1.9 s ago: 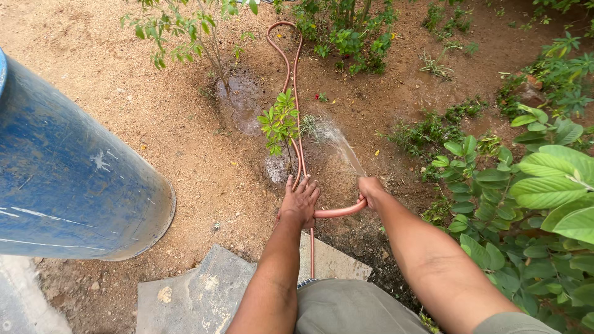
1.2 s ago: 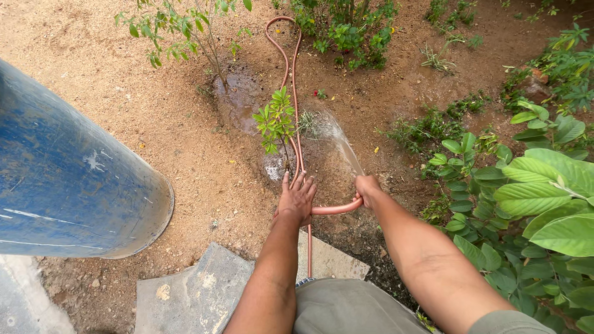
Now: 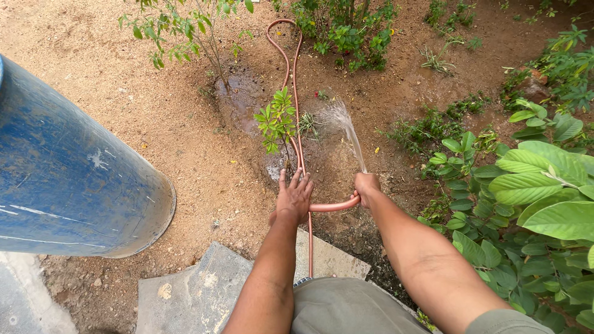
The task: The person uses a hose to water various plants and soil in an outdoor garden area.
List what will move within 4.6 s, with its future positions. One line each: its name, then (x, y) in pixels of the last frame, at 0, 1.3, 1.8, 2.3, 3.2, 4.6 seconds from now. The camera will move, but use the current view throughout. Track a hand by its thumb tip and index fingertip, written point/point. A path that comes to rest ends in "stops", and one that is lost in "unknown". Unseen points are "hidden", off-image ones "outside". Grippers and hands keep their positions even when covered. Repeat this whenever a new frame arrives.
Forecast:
pink garden hose: (333, 207) (334, 211) (335, 208) (344, 188) (355, 142) (332, 107)
left hand: (302, 200)/(313, 179) (301, 207)/(312, 183) (307, 205)/(314, 181) (313, 184)/(322, 162) (329, 126)/(337, 111) (309, 93)/(322, 77)
right hand: (360, 181)/(357, 183) (357, 188)/(358, 185) (363, 182)/(361, 181) (375, 156)/(377, 154) (388, 116)/(390, 115) (365, 83)/(368, 83)

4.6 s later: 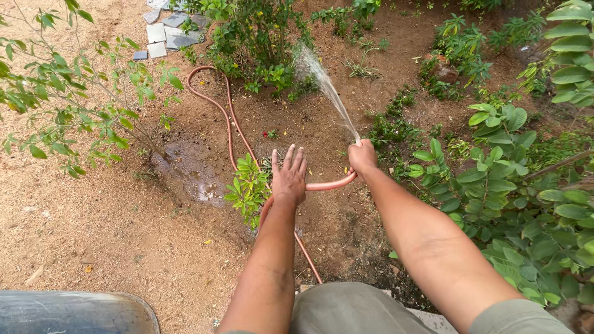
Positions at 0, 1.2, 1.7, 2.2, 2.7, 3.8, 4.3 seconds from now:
pink garden hose: (329, 186) (352, 194) (314, 195) (328, 240) (351, 231) (356, 193) (311, 162)
left hand: (300, 180)/(306, 157) (326, 186)/(339, 160) (292, 187)/(308, 164) (310, 214)/(334, 201) (328, 198)/(360, 193) (337, 152)/(362, 159) (303, 123)/(317, 126)
right hand: (353, 150)/(355, 147) (372, 161)/(370, 152) (340, 169)/(342, 162) (371, 243)/(371, 245) (404, 246)/(403, 248) (401, 221)/(396, 220) (342, 189)/(340, 187)

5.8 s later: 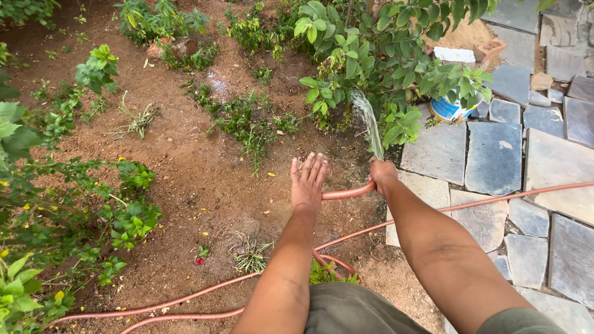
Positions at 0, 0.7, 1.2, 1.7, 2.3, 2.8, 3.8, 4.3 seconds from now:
left hand: (303, 190)/(325, 162) (295, 193)/(315, 164) (301, 194)/(314, 162) (296, 190)/(315, 161) (302, 190)/(318, 163) (318, 189)/(333, 159) (320, 206)/(330, 168) (319, 198)/(330, 167)

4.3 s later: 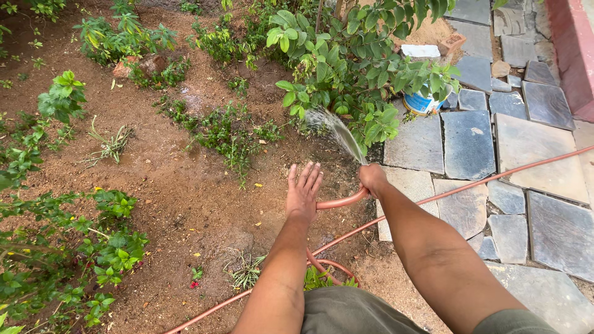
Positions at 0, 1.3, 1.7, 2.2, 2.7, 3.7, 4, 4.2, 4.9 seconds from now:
pink garden hose: (341, 202) (351, 196) (351, 196) (348, 202) (346, 200) stops
left hand: (314, 206)/(322, 173) (328, 206)/(332, 164) (327, 209)/(331, 167) (326, 211)/(327, 171) (323, 213)/(325, 172) (322, 210)/(325, 174) (322, 213)/(325, 176) stops
right hand: (364, 172)/(361, 177) (378, 167)/(375, 175) (378, 164)/(376, 167) (367, 172)/(366, 178) (367, 169)/(367, 173) (370, 175)/(367, 182) (367, 178)/(365, 183) (370, 172)/(368, 180) (370, 170)/(367, 179)

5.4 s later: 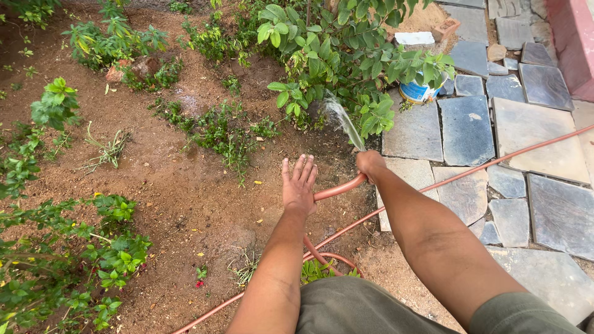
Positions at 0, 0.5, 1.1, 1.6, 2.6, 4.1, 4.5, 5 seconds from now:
pink garden hose: (339, 190) (338, 190) (340, 190) (342, 191) (341, 198) (332, 173) (288, 82) (255, 156)
left hand: (316, 204)/(316, 165) (315, 203)/(315, 166) (317, 203)/(317, 166) (317, 203)/(319, 167) (316, 209)/(318, 173) (302, 191)/(292, 191) (240, 87)/(239, 83) (215, 170)/(213, 171)
right hand: (363, 159)/(359, 167) (364, 157)/(361, 165) (366, 160)/(362, 169) (368, 160)/(364, 169) (365, 168)/(362, 176) (335, 132)/(336, 138) (303, 37)/(305, 49) (267, 123)/(267, 128)

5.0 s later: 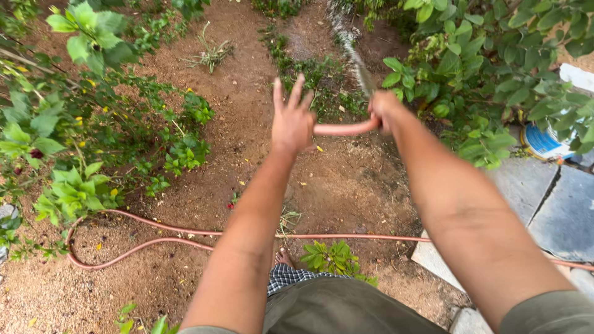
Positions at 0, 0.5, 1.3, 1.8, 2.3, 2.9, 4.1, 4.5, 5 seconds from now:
pink garden hose: (345, 130) (317, 163) (290, 76) (263, 17) outside outside outside outside outside
left hand: (306, 126)/(303, 126) (279, 162)/(278, 162) (260, 59)/(260, 60) outside outside outside outside outside outside
right hand: (373, 103)/(370, 108) (344, 138)/(341, 143) (307, 61)/(306, 63) (274, 7)/(275, 7) outside outside outside outside outside

